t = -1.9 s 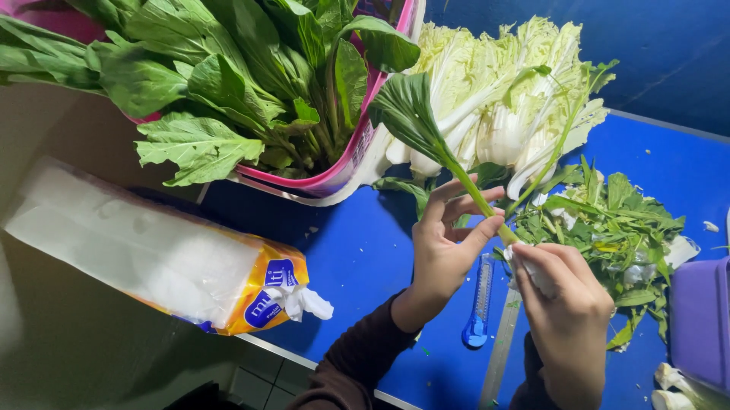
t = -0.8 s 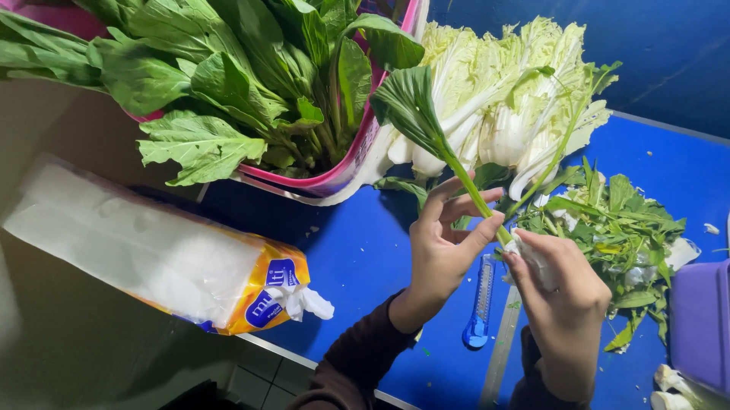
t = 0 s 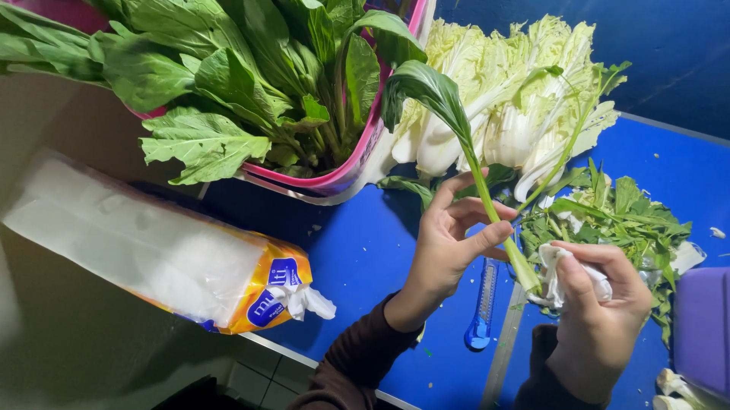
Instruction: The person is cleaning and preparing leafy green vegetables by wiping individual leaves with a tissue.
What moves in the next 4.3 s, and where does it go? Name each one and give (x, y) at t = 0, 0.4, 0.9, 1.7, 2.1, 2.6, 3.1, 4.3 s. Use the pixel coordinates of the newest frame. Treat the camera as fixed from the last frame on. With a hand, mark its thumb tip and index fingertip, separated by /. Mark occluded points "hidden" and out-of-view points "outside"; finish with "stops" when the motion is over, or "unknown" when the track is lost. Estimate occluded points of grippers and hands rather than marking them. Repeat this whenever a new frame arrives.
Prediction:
broad green leaf with stalk: (468, 146) (478, 149) (518, 166) (510, 211) (547, 224) (511, 234) (525, 247) (517, 245)
crumpled white tissue: (567, 277) (560, 277) (556, 276) (551, 262) (578, 273) (554, 259) (562, 281) (558, 292)
left hand: (509, 227)/(488, 172) (519, 232)/(500, 179) (533, 251)/(534, 194) (516, 243)/(508, 241) (532, 248)/(524, 231) (509, 227)/(505, 199) (517, 263)/(526, 199) (505, 242)/(535, 209)
right hand: (566, 254)/(564, 248) (535, 260)/(537, 253) (522, 282)/(541, 245) (526, 260)/(530, 234) (538, 254)/(544, 238) (569, 237)/(562, 210) (576, 226)/(566, 237) (556, 250)/(561, 211)

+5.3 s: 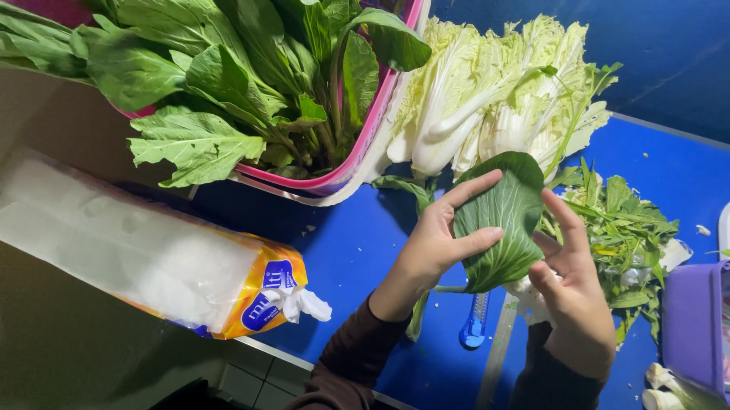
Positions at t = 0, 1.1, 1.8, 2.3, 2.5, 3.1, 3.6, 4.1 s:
broad green leaf with stalk: (500, 233) (498, 227) (473, 210) (477, 214) (461, 223) (506, 259) (516, 249) (531, 266)
crumpled white tissue: (527, 293) (516, 294) (482, 315) (454, 327) (474, 348) (516, 381) (483, 357) (473, 360)
small bunch of leafy greens: (422, 202) (422, 202) (422, 202) (422, 202) (422, 202) (422, 202) (438, 241) (386, 253)
left hand: (501, 229)/(500, 175) (498, 230)/(492, 160) (472, 199)/(457, 138) (477, 181)/(468, 134) (448, 159)/(449, 130) (441, 222)/(424, 183) (447, 293)/(439, 236) (370, 297)/(359, 256)
right hand: (538, 263)/(545, 195) (515, 251)/(529, 200) (446, 291)/(439, 276) (438, 297)/(431, 284) (463, 313)/(454, 296) (518, 352)/(516, 323) (495, 329)/(502, 302) (489, 337)/(500, 306)

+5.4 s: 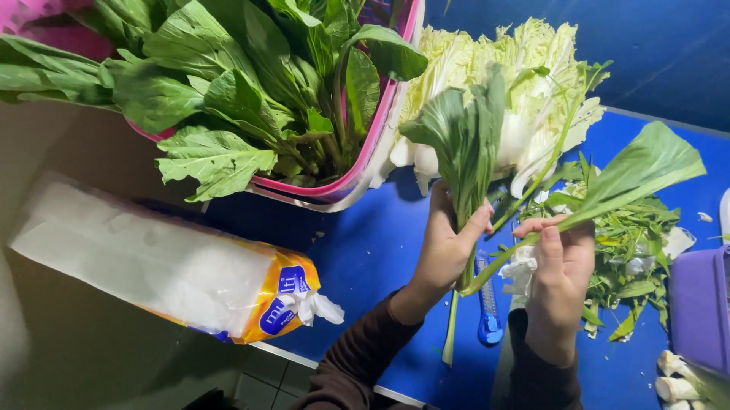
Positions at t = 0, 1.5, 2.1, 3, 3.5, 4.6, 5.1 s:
crumpled white tissue: (519, 271) (557, 262) (569, 292) (534, 304) (564, 258) (520, 249) (525, 249)
small bunch of leafy greens: (468, 177) (409, 194) (434, 231) (412, 222) stops
green leaf with folded tip: (587, 211) (654, 194) (649, 152) (562, 167) (508, 143) (499, 132) (525, 131)
left hand: (486, 208)/(470, 179) (518, 238)/(496, 213) (458, 313)/(443, 276) (554, 222)/(560, 196) (522, 198)/(517, 180) (513, 183)/(512, 181) (520, 188)/(522, 187)
right hand: (552, 222)/(547, 221) (592, 220)/(573, 213) (583, 236)/(557, 227) (524, 249)/(506, 234) (584, 243)/(594, 231) (505, 251)/(505, 237) (513, 246)/(512, 229)

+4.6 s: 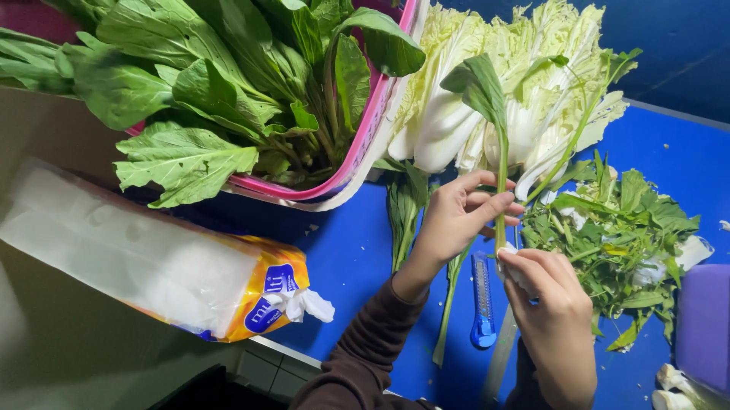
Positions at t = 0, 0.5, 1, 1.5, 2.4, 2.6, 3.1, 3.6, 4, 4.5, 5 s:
crumpled white tissue: (516, 268) (521, 269) (526, 267) (529, 270) (515, 273) (526, 277) (536, 257) (528, 277) (529, 261) (530, 280) (577, 280)
green leaf with folded tip: (502, 137) (530, 139) (523, 131) (534, 137) (496, 125) (491, 121) (520, 133) (511, 123) (530, 128) (540, 128) (497, 117)
left hand: (513, 195)/(513, 191) (520, 204)/(523, 201) (521, 206)/(515, 195) (529, 206)/(525, 200) (507, 196)/(506, 189) (502, 191)/(500, 182) (531, 221)/(520, 186) (521, 206)/(513, 184) (530, 214)/(529, 189) (537, 218)/(541, 192) (514, 193)/(514, 165)
right hand: (499, 268)/(500, 254) (508, 265)/(507, 247) (525, 269)/(524, 248) (531, 276)/(522, 260) (512, 269)/(507, 252) (542, 266)/(535, 249) (517, 251)/(530, 236) (515, 279)/(516, 261) (518, 258)/(524, 245) (522, 279)/(523, 266) (579, 265)/(595, 254)

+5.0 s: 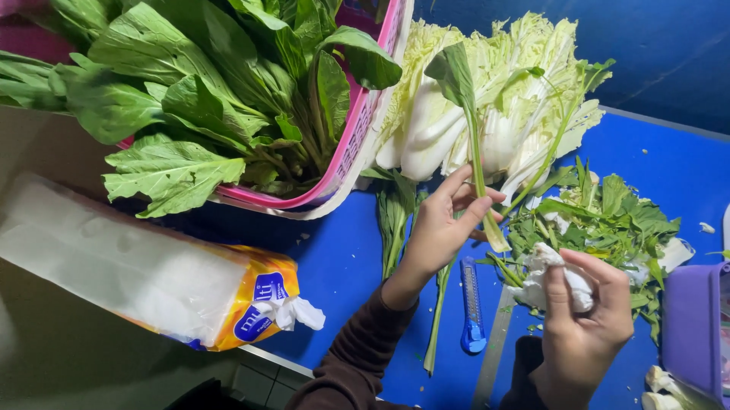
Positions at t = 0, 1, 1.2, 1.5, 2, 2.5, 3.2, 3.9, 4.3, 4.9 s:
crumpled white tissue: (552, 280) (511, 258) (508, 262) (524, 282) (523, 273) (534, 270) (530, 268) (552, 274) (536, 247) (528, 237)
green leaf with folded tip: (472, 125) (503, 135) (508, 138) (528, 138) (515, 127) (489, 125) (502, 126) (465, 117) (502, 119) (487, 120)
left hand: (490, 198)/(491, 171) (503, 225)/(503, 181) (510, 230)/(512, 184) (520, 240)/(520, 192) (517, 229)/(521, 184) (521, 231)/(513, 191) (522, 232)/(517, 193) (502, 220)/(495, 180) (517, 232)/(512, 190) (519, 231)/(511, 194)
right hand: (554, 266)/(569, 255) (501, 257)/(507, 240) (522, 256)/(509, 254) (539, 279)/(520, 269) (517, 255)/(521, 263) (532, 254)/(543, 265) (522, 257)/(526, 245) (554, 264)/(554, 254) (528, 235)/(538, 229) (525, 242)/(527, 243)

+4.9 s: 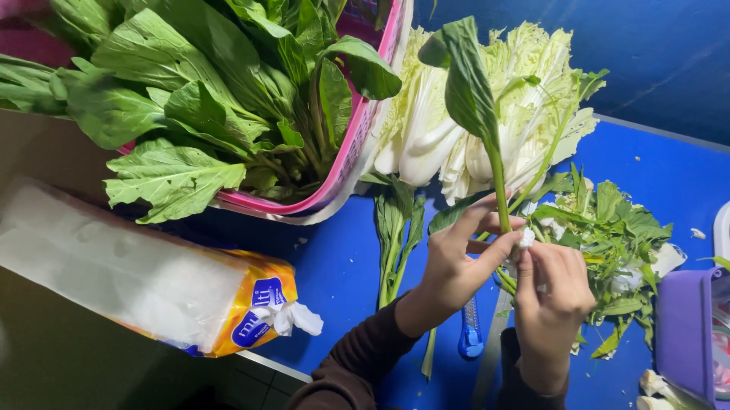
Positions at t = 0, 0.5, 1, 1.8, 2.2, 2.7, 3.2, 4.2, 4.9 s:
crumpled white tissue: (525, 243) (547, 250) (507, 247) (510, 246) (528, 262) (532, 256) (514, 254) (530, 254) (529, 262)
green leaf with folded tip: (486, 128) (458, 128) (466, 124) (475, 124) (503, 124) (460, 117) (509, 126) (480, 126) (540, 137)
left hand: (517, 237)/(508, 200) (505, 233)/(494, 191) (499, 224)/(489, 188) (499, 226)/(493, 194) (512, 231)/(508, 201) (491, 221)/(486, 190) (511, 242)/(513, 207) (508, 236)/(502, 198) (527, 249)/(530, 214)
right hand: (522, 248)/(524, 249) (559, 250)/(555, 242) (510, 255)/(508, 249) (516, 258)/(508, 244) (551, 273)/(536, 258) (548, 258)/(548, 240) (510, 252)/(510, 253) (540, 255)/(537, 253) (529, 269)/(528, 266)

